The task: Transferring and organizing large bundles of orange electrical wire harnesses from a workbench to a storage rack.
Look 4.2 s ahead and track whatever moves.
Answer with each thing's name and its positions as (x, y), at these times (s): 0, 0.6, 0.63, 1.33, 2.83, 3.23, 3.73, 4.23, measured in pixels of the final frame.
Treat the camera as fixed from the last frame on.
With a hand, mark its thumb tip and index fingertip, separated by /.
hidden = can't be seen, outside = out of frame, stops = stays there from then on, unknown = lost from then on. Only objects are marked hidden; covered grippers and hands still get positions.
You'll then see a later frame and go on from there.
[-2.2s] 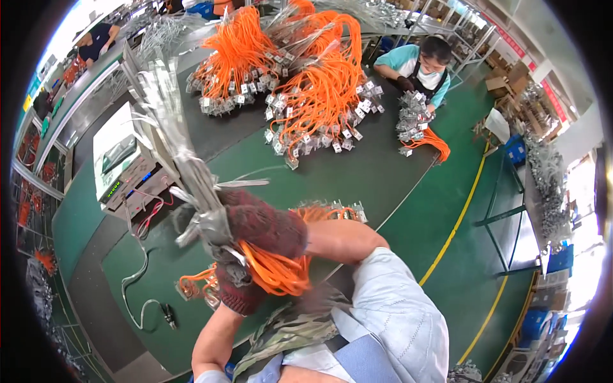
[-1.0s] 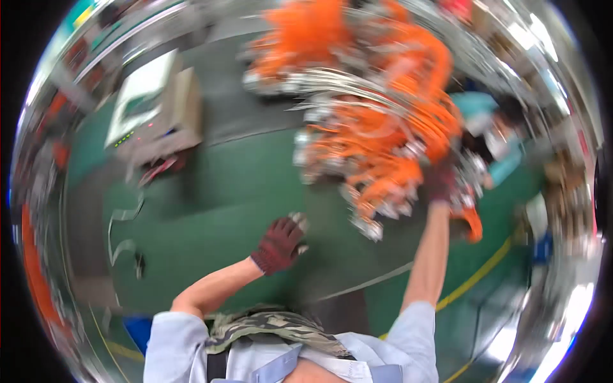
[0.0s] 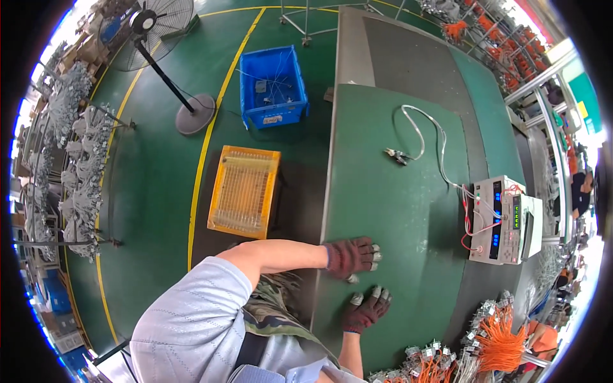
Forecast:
wheeled metal rack of orange harnesses: (306, 19) (306, 19) (306, 19) (306, 19) (306, 19) (306, 19) (306, 19) outside
left hand: (355, 282)/(375, 266) (135, 230)/(136, 226) (123, 236)/(125, 233) (168, 179)/(170, 176) (272, 94)/(272, 97) (285, 42)/(284, 44) (286, 47)/(284, 50) outside
right hand: (359, 294)/(381, 288) (338, 254)/(367, 250) (331, 253)/(365, 247) (342, 261)/(368, 251) (346, 189)/(366, 187) (347, 213)/(365, 215) (347, 195)/(358, 201) (372, 49)/(385, 55)

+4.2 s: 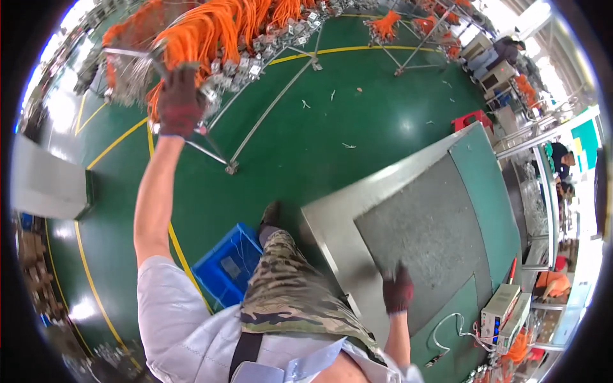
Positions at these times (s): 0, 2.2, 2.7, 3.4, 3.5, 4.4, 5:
wheeled metal rack of orange harnesses: (225, 48) (243, 29) outside outside outside outside outside
left hand: (201, 88)/(192, 68) (144, 101)/(123, 92) (267, 136)/(247, 141) (378, 9)/(369, 6) outside outside outside
right hand: (383, 275)/(397, 265) (379, 56)/(376, 57) outside outside outside outside (344, 4)/outside

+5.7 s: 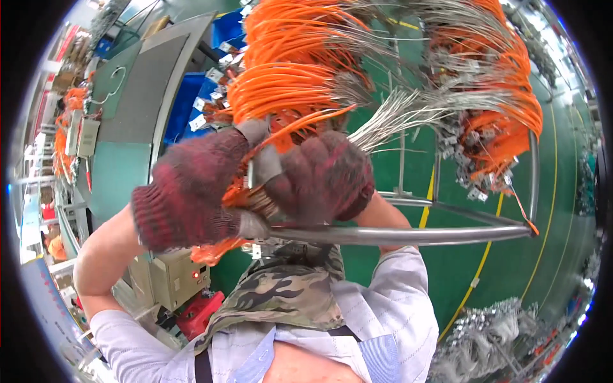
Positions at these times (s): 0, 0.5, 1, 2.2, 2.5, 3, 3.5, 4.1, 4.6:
orange wire harness bundle: (254, 187) (192, 215) (173, 236) (194, 246) (212, 244) (185, 260) (171, 270) (190, 262) (196, 286)
left hand: (258, 226)/(261, 133) (210, 257)/(193, 191) (175, 244)/(174, 227) (185, 261)/(202, 232) (209, 274)/(216, 260) (203, 281)/(217, 262) (179, 231)/(187, 230) (197, 254)/(217, 247) (196, 308)/(204, 296)
right hand: (286, 180)/(271, 161) (183, 178)/(158, 179) (333, 115)/(371, 92) (197, 229)/(199, 219) (198, 253)/(192, 239) (195, 289)/(190, 237) (192, 268)/(187, 261) (198, 271)/(197, 257) (234, 317)/(244, 299)

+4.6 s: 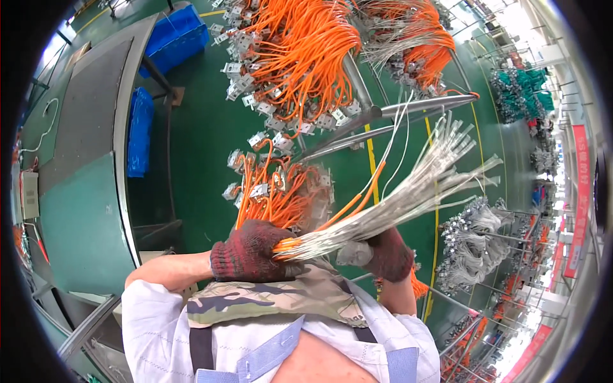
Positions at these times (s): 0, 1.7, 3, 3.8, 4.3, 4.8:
orange wire harness bundle: (283, 244) (79, 208) (35, 202) (60, 203) (43, 190) hidden

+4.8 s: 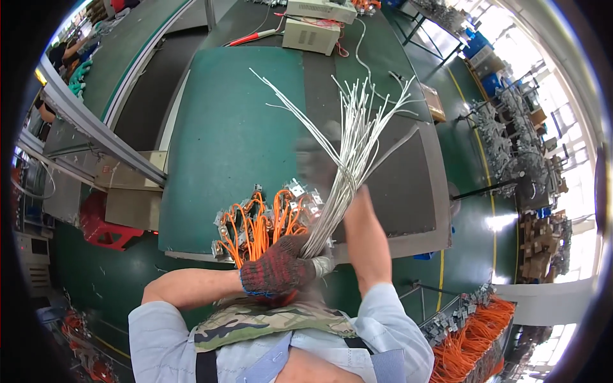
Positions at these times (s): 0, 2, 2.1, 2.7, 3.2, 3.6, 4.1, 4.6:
orange wire harness bundle: (283, 249) (223, 55) (254, 47) (334, 334) stops
left hand: (331, 264)/(329, 261) (236, 54)/(229, 46) (248, 145)/(245, 127) outside/(370, 380) outside outside outside outside
right hand: (339, 122)/(306, 127) (355, 257)/(355, 251) (348, 264)/(351, 262) outside outside outside outside outside

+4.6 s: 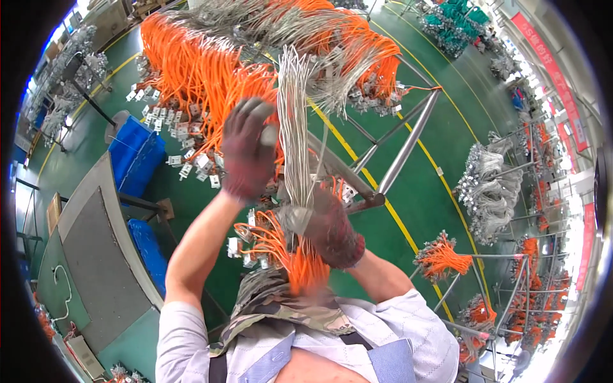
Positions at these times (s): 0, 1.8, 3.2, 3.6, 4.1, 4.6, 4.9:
orange wire harness bundle: (302, 244) (144, 299) (71, 330) (72, 345) (110, 374) (105, 362) (101, 350)
left hand: (276, 134)/(274, 112) (196, 293)/(200, 286) unknown
right hand: (288, 214)/(283, 195) (156, 165)/(159, 158) (54, 245)/(54, 245) (96, 278)/(96, 279) (117, 285)/(121, 282) (190, 150)/(188, 130) (343, 78)/(331, 98)

